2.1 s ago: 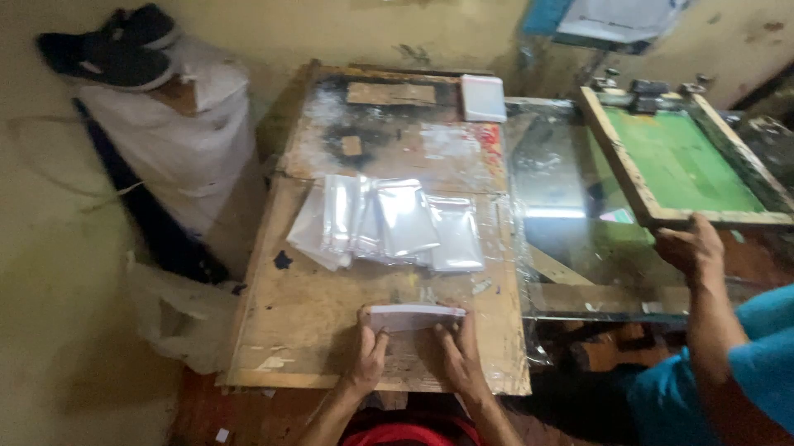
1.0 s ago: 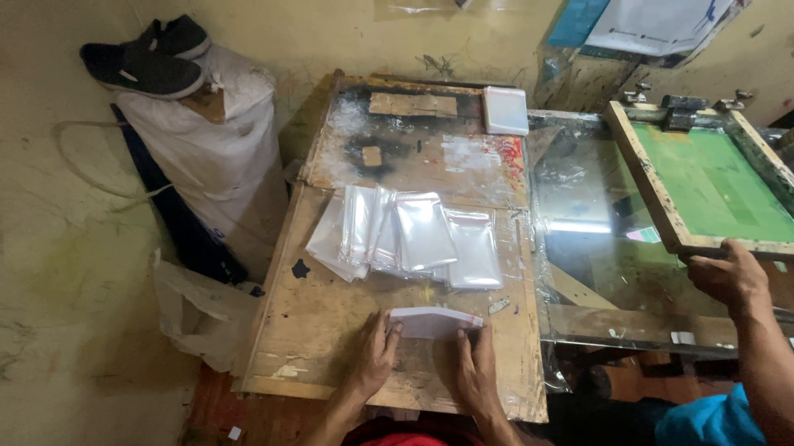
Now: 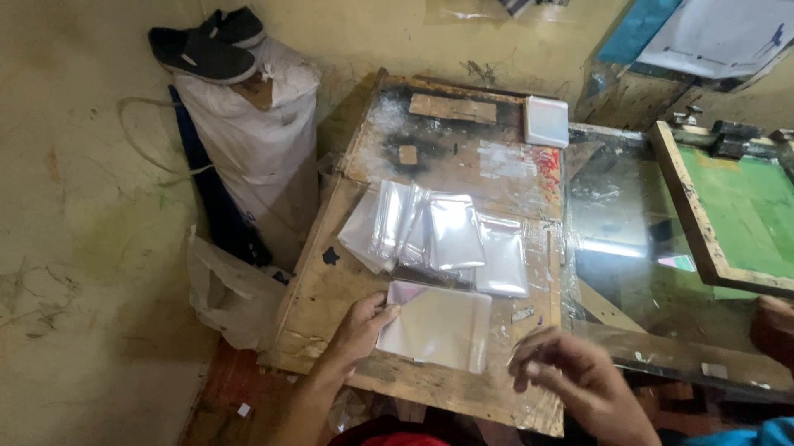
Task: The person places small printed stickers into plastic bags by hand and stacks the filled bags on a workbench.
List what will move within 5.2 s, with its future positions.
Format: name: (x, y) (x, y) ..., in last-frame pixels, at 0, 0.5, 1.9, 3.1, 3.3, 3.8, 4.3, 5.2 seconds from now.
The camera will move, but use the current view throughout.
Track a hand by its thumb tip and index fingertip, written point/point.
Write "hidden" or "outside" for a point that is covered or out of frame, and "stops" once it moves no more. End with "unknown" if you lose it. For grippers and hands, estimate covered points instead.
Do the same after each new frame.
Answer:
stack of clear plastic bags: (437, 326) (418, 323) (415, 324) (441, 325) (456, 306) (461, 314) (461, 317) (577, 170)
left hand: (397, 307)/(407, 307) (378, 311)/(391, 301) (388, 315)/(387, 315) (411, 312)/(411, 307) (429, 306)/(429, 299) (434, 312)/(433, 294) (426, 309)/(428, 302) (552, 190)/(548, 184)
right hand: (528, 369)/(517, 370) (522, 338)/(509, 326) (281, 181)/(287, 177) (459, 342)/(456, 319) (487, 320)/(477, 316) (479, 328)/(489, 317) (490, 326)/(491, 317) (601, 161)/(593, 158)

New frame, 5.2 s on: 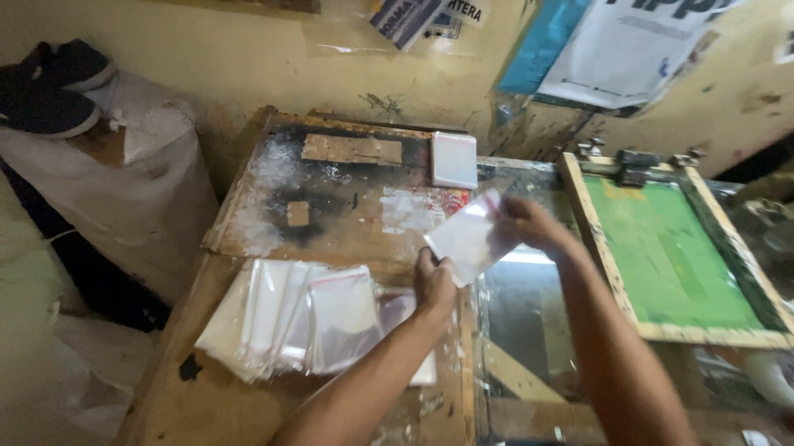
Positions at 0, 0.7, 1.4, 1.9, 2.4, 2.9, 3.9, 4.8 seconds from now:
stack of clear plastic bags: (471, 238) (454, 160) (461, 150) (460, 155) (458, 156) (457, 156) (447, 165) (447, 165)
small metal cutter blade: (431, 404) hidden hidden hidden hidden hidden hidden (422, 434)
left hand: (447, 262)/(445, 251) (480, 193)/(474, 196) (463, 180)/(438, 142) (457, 185)/(432, 142) (453, 196)/(432, 151) (447, 189)/(430, 151) outside outside
right hand: (498, 223)/(491, 218) (462, 130)/(450, 132) (467, 174)/(481, 156) (475, 171)/(492, 136) (470, 197)/(478, 174) (475, 197)/(486, 163) (438, 410)/(433, 391) outside/(435, 445)

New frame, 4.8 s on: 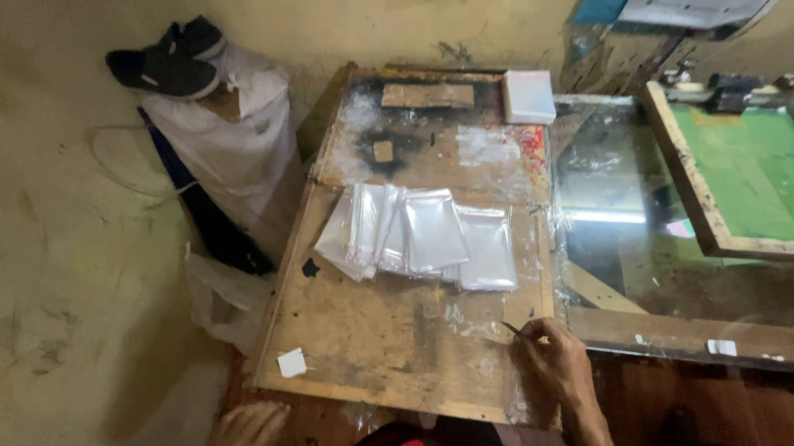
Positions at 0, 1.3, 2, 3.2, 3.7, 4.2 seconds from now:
small white paper square: (292, 363) (295, 365) (294, 366) (289, 363) (212, 334) (131, 304)
small metal cutter blade: (512, 330) (502, 342) (497, 345) (498, 334) (499, 333) (525, 322)
left hand: (283, 429)/(285, 407) (288, 373)/(277, 339) (303, 371)/(284, 360) (329, 396)/(309, 364) (277, 384)/(253, 346) (529, 283)/(513, 227)
right hand: (523, 341)/(526, 338) (508, 356)/(509, 350) (503, 359)/(502, 351) (501, 345)/(504, 337) (505, 346)/(504, 337) (521, 330)/(516, 321)

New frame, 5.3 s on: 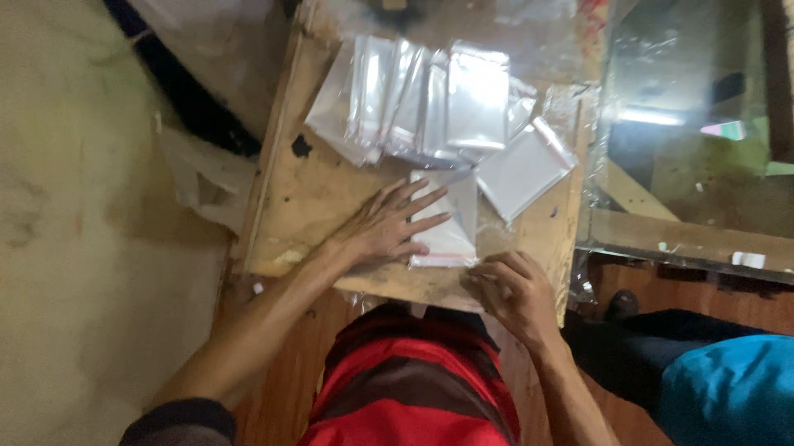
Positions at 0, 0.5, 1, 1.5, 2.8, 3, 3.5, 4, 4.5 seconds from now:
small metal cutter blade: (473, 271) (508, 258) (542, 245) (576, 232) hidden hidden hidden hidden (567, 253)
pack of clear bags with red strip: (444, 218) (444, 214) (448, 217) (454, 221) (540, 225) stops
clear plastic wrapper: (444, 218) (444, 214) (448, 217) (454, 221) (540, 225) stops
left hand: (429, 253)/(447, 217) (431, 248)/(454, 217) (431, 254)/(452, 218) (436, 249)/(449, 221) (771, 340)/(760, 331) (772, 314)/(763, 305) (785, 311)/(781, 300) outside (560, 178)/(573, 171)
right hand: (472, 276)/(469, 272) (429, 266)/(427, 270) (448, 267)/(452, 274) (579, 238)/(576, 235) outside (761, 385)/(784, 361) outside outside (577, 264)/(562, 254)

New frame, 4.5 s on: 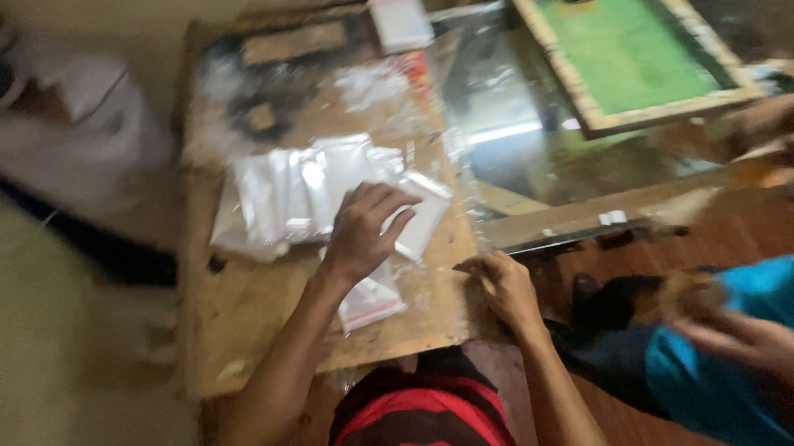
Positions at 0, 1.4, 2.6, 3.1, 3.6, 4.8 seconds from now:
small metal cutter blade: (462, 266) (449, 265) (421, 292) hidden hidden (452, 255)
pack of clear bags with red strip: (370, 295) (357, 298) (343, 290) (338, 283) (344, 280) (349, 290)
clear plastic wrapper: (370, 295) (363, 297) (343, 290) (338, 283) (344, 280) (349, 290)
left hand: (412, 214)/(418, 205) (392, 317)/(391, 312) (364, 349)/(363, 298) (354, 325)/(353, 293) (352, 324)/(355, 292) (378, 301)/(373, 304)
right hand: (476, 272)/(462, 268) (406, 316)/(403, 314) (429, 294)/(420, 292) (359, 330)/(359, 335) (374, 322)/(379, 326) (389, 307)/(388, 298)

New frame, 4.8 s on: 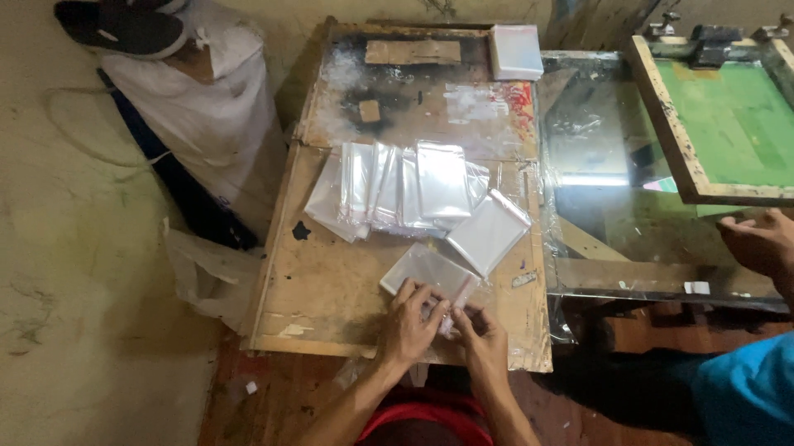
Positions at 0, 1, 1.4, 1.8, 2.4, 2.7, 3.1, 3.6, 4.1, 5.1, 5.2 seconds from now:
pack of clear bags with red strip: (429, 281) (418, 277) (422, 291) (431, 303) (500, 272) (424, 291) (420, 298) stops
clear plastic wrapper: (429, 281) (422, 277) (430, 291) (438, 300) (216, 259) (183, 253) hidden hidden hidden hidden hidden
left hand: (444, 302)/(439, 304) (438, 294)/(433, 292) (440, 309)/(447, 303) (453, 320)/(441, 310) (175, 256)/(193, 267) (238, 239)/(217, 230) (451, 307)/(430, 287) (422, 286)/(418, 263) (427, 293)/(403, 267) (430, 293)/(443, 290) (405, 291)/(413, 277)
right hand: (455, 311)/(453, 302) (458, 307)/(449, 291) (450, 317)/(444, 315) (468, 315)/(460, 313) (518, 291)/(512, 288) (455, 285)/(452, 296) (453, 299)/(437, 287) (454, 299)/(440, 294) (452, 296)/(439, 292) (444, 301)/(439, 292) (448, 299)/(445, 285)

